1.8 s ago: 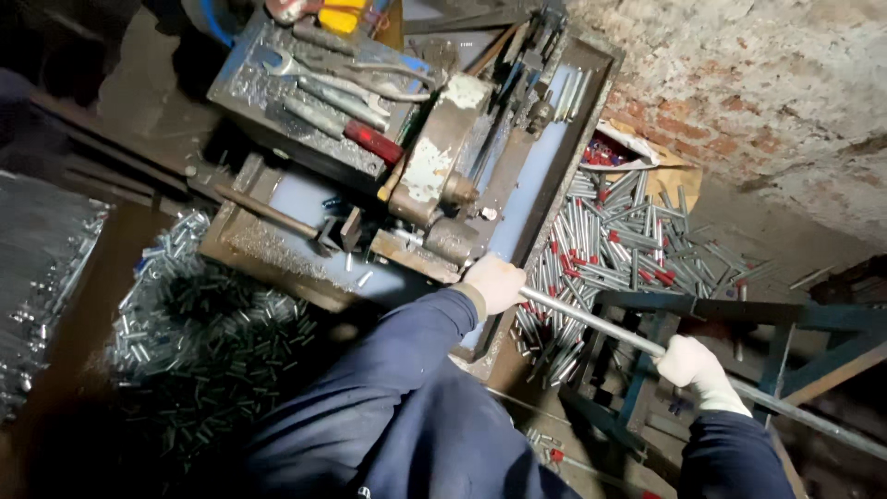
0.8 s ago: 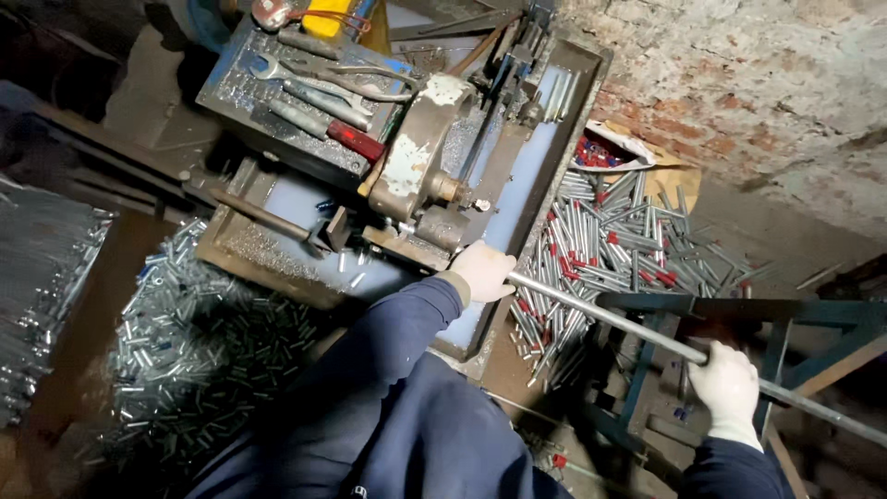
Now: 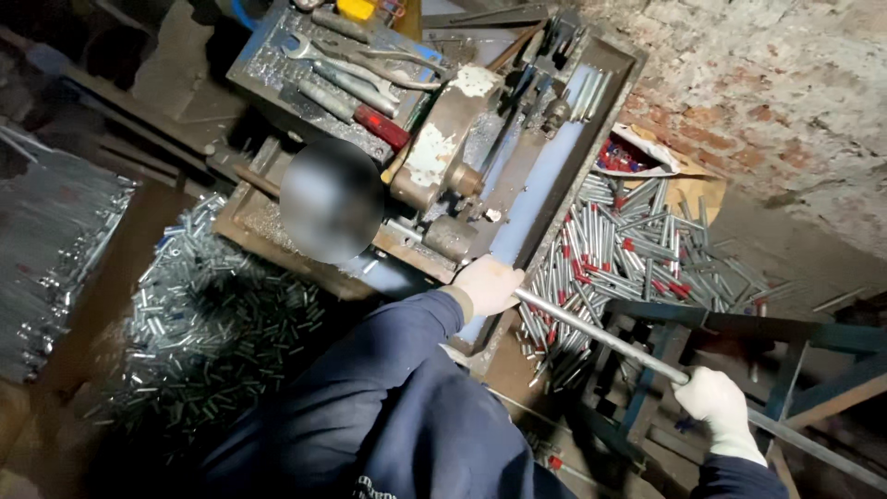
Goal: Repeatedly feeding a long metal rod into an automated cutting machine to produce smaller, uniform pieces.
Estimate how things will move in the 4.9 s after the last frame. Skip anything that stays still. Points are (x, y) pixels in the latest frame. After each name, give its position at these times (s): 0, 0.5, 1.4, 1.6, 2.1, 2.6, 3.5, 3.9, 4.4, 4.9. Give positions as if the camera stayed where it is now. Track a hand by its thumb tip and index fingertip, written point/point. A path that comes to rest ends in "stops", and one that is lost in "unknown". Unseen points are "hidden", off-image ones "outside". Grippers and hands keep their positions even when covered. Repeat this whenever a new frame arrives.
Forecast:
long metal rod: (626, 351) (634, 347) (628, 332) (632, 337) (635, 348) (632, 332) (631, 353) (630, 350) (631, 353) (632, 340)
right hand: (676, 379)/(683, 386) (682, 381)/(695, 386) (672, 366)/(694, 354) (660, 352)/(686, 368) (662, 373)/(680, 377) (678, 368)/(689, 364) (690, 389)/(702, 397) (679, 385)/(691, 390) (678, 385)/(692, 390) (689, 384)/(703, 388)

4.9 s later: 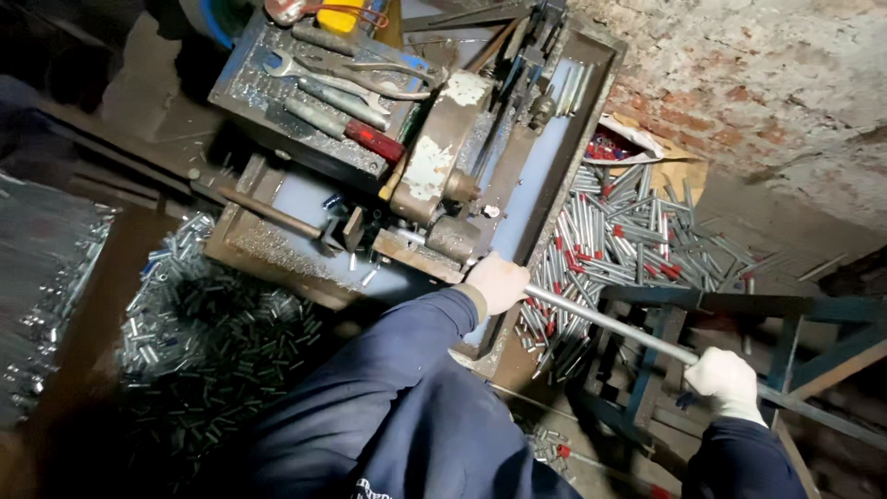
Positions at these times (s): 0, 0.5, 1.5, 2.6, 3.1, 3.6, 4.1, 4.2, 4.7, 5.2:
right hand: (691, 368)/(704, 370) (695, 366)/(704, 363) (671, 362)/(688, 363) (710, 363)/(716, 358) (682, 364)/(700, 372) (680, 364)/(694, 368) (693, 365)/(710, 364) (691, 362)/(708, 361) (663, 349)/(688, 346) (663, 360)/(681, 361)

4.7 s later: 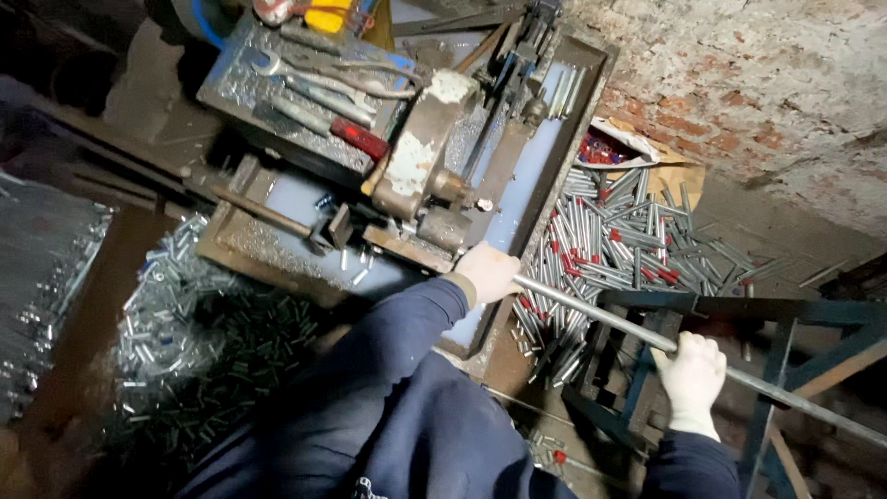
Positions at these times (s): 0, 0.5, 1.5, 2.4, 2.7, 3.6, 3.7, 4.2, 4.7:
right hand: (654, 353)/(680, 349) (655, 364)/(673, 365) (687, 362)/(697, 347) (689, 375)/(699, 375) (691, 374)/(703, 377) (658, 341)/(678, 361) (658, 346)/(675, 367) (665, 357)/(679, 360) (670, 351)/(677, 345)

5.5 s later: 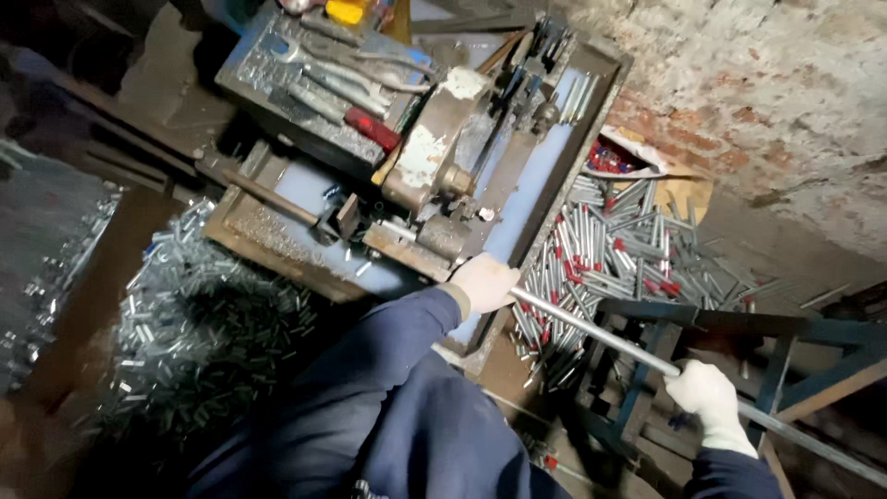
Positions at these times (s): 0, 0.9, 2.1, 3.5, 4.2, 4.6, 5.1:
right hand: (668, 379)/(675, 381) (668, 373)/(690, 379) (647, 370)/(667, 374) (678, 381)/(696, 392) (666, 377)/(680, 384) (664, 366)/(669, 377) (671, 366)/(682, 385)

